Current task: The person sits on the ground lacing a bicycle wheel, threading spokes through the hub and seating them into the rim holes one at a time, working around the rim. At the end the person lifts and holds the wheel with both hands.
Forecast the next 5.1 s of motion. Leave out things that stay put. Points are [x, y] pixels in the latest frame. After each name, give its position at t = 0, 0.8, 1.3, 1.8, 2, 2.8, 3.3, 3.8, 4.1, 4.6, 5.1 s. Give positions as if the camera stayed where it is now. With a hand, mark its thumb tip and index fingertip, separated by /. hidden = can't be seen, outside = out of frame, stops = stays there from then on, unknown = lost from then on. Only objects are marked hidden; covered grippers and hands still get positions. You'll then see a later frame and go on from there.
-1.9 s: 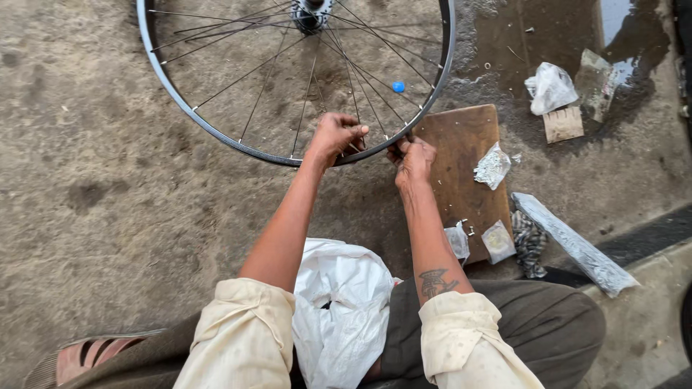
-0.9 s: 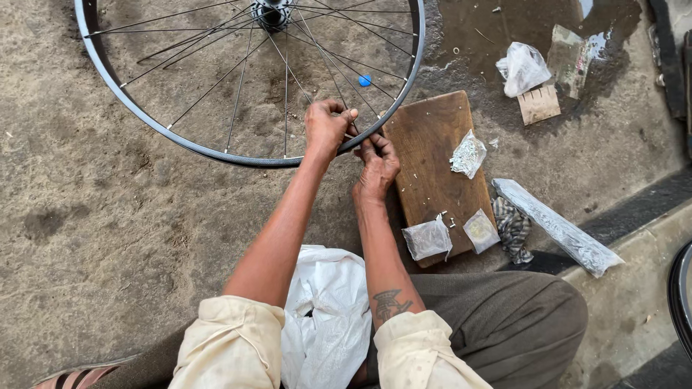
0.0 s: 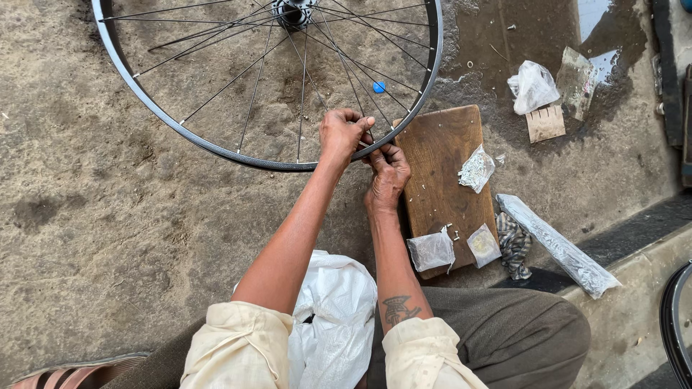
left hand: [371, 119]/[367, 124] [373, 120]/[368, 127] [374, 124]/[368, 131] [372, 138]/[372, 139] [379, 134]/[370, 142] [382, 131]/[371, 140] [378, 135]/[371, 139] [380, 136]/[374, 140] [379, 134]/[374, 139] [374, 134]/[367, 145] [269, 32]/[252, 8]
right hand: [375, 145]/[377, 146] [374, 145]/[376, 146] [376, 145]/[378, 145] [373, 146]/[378, 148] [373, 146]/[377, 147] [372, 149]/[378, 147] [372, 147]/[378, 147] [378, 154]/[380, 146] [382, 151]/[383, 143] [385, 133]/[391, 123] [379, 132]/[394, 121]

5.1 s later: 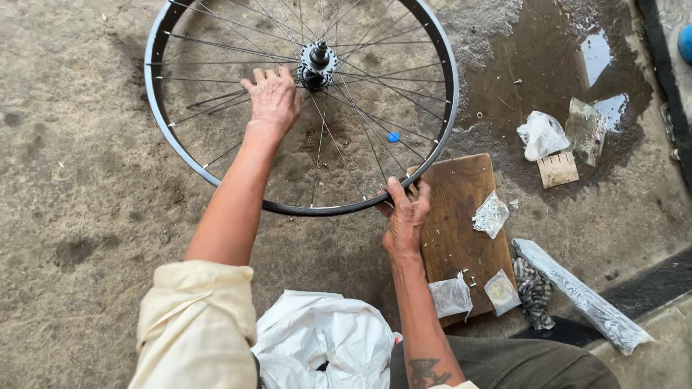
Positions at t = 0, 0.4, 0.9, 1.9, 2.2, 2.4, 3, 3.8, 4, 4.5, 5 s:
spoked bicycle wheel with dark rim: [315, 68] [321, 84] [320, 92] [321, 96] [322, 97] [323, 97] [321, 97] [322, 95] [323, 94] [321, 92] [327, 90]
left hand: [294, 90]/[280, 70] [303, 103]/[296, 105] [307, 135]/[305, 149] [340, 186]/[339, 189] [254, 167]/[247, 163] [246, 116]/[253, 107] [277, 115]/[279, 108] [359, 184]/[356, 164] [357, 223]/[356, 197] [380, 186]/[373, 178] [374, 172]/[341, 136]
right hand: [394, 181]/[409, 170] [417, 185]/[423, 180] [434, 159]/[438, 155] [348, 151]/[345, 153] [382, 186]/[382, 185] [383, 195]/[385, 190] [388, 194]/[391, 193] [355, 220]/[362, 211] [358, 228]/[367, 214] [483, 210]/[484, 204] [477, 207]/[508, 191]

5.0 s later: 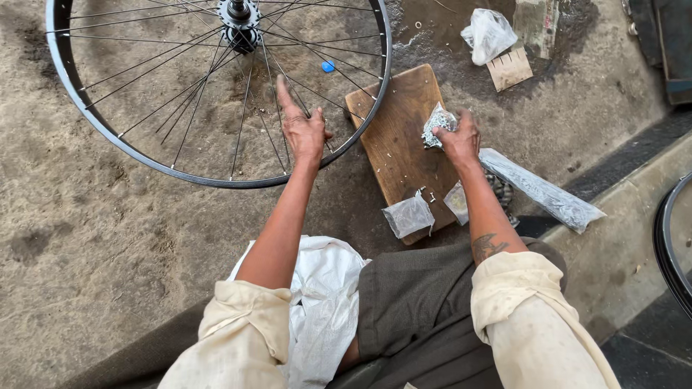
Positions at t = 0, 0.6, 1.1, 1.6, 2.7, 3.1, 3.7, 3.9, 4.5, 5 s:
spoked bicycle wheel with dark rim: [238, 24] [236, 27] [237, 26] [234, 22] [253, 48] [250, 49] [254, 54] [255, 55] [255, 59] [254, 53]
left hand: [314, 106]/[268, 73] [309, 111]/[291, 104] [337, 120]/[338, 129] [342, 124]/[342, 138] [349, 141]/[345, 151] [351, 142]/[349, 152] [363, 144]/[362, 156] stops
right hand: [430, 123]/[457, 100] [423, 123]/[433, 114] [427, 166]/[437, 163] [422, 167]/[430, 170] [366, 149]/[365, 145] [362, 158]/[363, 155] [369, 159]/[370, 160] stops

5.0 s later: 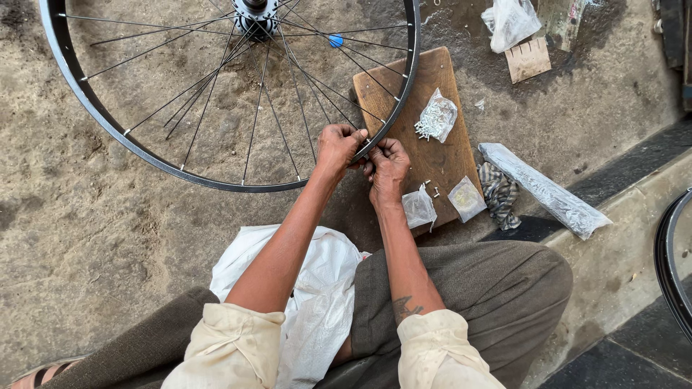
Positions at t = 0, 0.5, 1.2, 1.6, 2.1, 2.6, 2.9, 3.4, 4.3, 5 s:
left hand: [365, 128]/[364, 141] [358, 128]/[357, 119] [359, 127]/[352, 133] [363, 123]/[357, 127] [361, 125]/[356, 129] [366, 126]/[357, 136] [367, 126]/[362, 132] [368, 125]/[366, 128] [310, 116]/[292, 116] [358, 103]/[355, 111]
right hand: [372, 142]/[374, 143] [362, 139]/[364, 144] [357, 141]/[361, 142] [358, 143]/[361, 144] [362, 143]/[364, 143] [402, 154]/[407, 151] [416, 172]/[422, 170] [432, 165]/[432, 166] [341, 168]/[336, 162] [375, 135]/[372, 127]

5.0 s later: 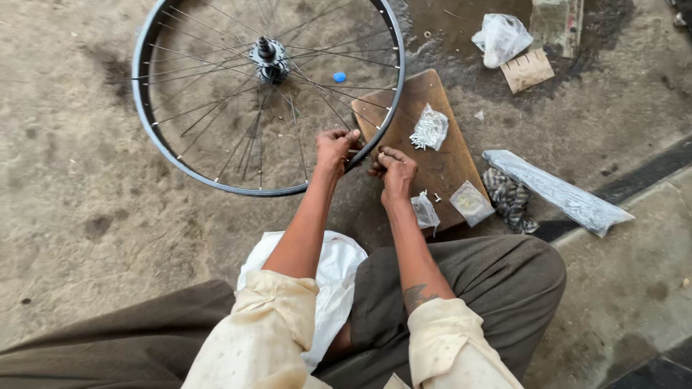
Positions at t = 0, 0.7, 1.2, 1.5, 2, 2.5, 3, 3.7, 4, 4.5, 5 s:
left hand: [362, 125]/[362, 132] [359, 104]/[353, 111] [363, 112]/[357, 117] [366, 115]/[361, 122] [372, 119]/[367, 126] [337, 118]/[344, 93] [370, 139]/[373, 136] [374, 133]/[365, 145] [370, 135]/[365, 148] [374, 137]/[371, 143] [374, 139]/[371, 145]
right hand: [381, 151]/[378, 145] [379, 129]/[381, 124] [374, 133]/[375, 131] [375, 134]/[378, 134] [379, 134]/[380, 136] [377, 138]/[381, 139] [373, 144]/[379, 145] [371, 151]/[375, 150] [371, 152]/[375, 152] [373, 152]/[378, 151] [377, 152]/[379, 149]

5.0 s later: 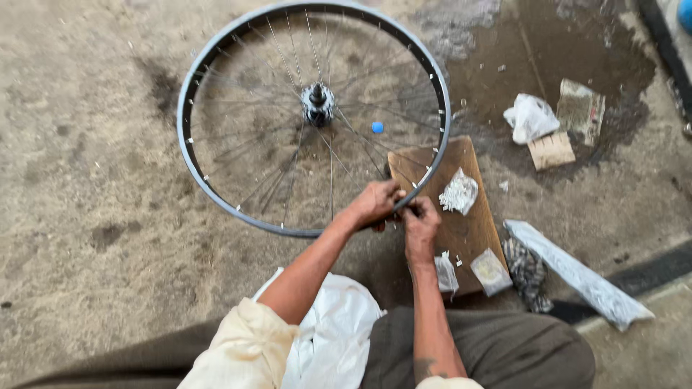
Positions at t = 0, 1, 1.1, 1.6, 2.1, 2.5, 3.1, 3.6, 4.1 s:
spoked bicycle wheel with dark rim: [317, 105] [320, 107] [320, 107] [321, 108] [320, 109] [322, 85] [316, 82] [313, 78] [322, 81]
left hand: [402, 194]/[397, 198] [401, 196]/[396, 204] [402, 198]/[399, 203] [413, 194]/[411, 193] [406, 197]/[400, 205] [417, 164]/[415, 171] [390, 183]/[392, 183] [399, 165]/[403, 156] [198, 72]/[184, 98]
right hand: [402, 206]/[404, 203] [400, 206]/[405, 209] [401, 208]/[405, 209] [409, 209]/[412, 202] [412, 215]/[412, 206] [425, 174]/[430, 172] [391, 185]/[398, 185] [432, 135]/[437, 135] [451, 99]/[447, 114]

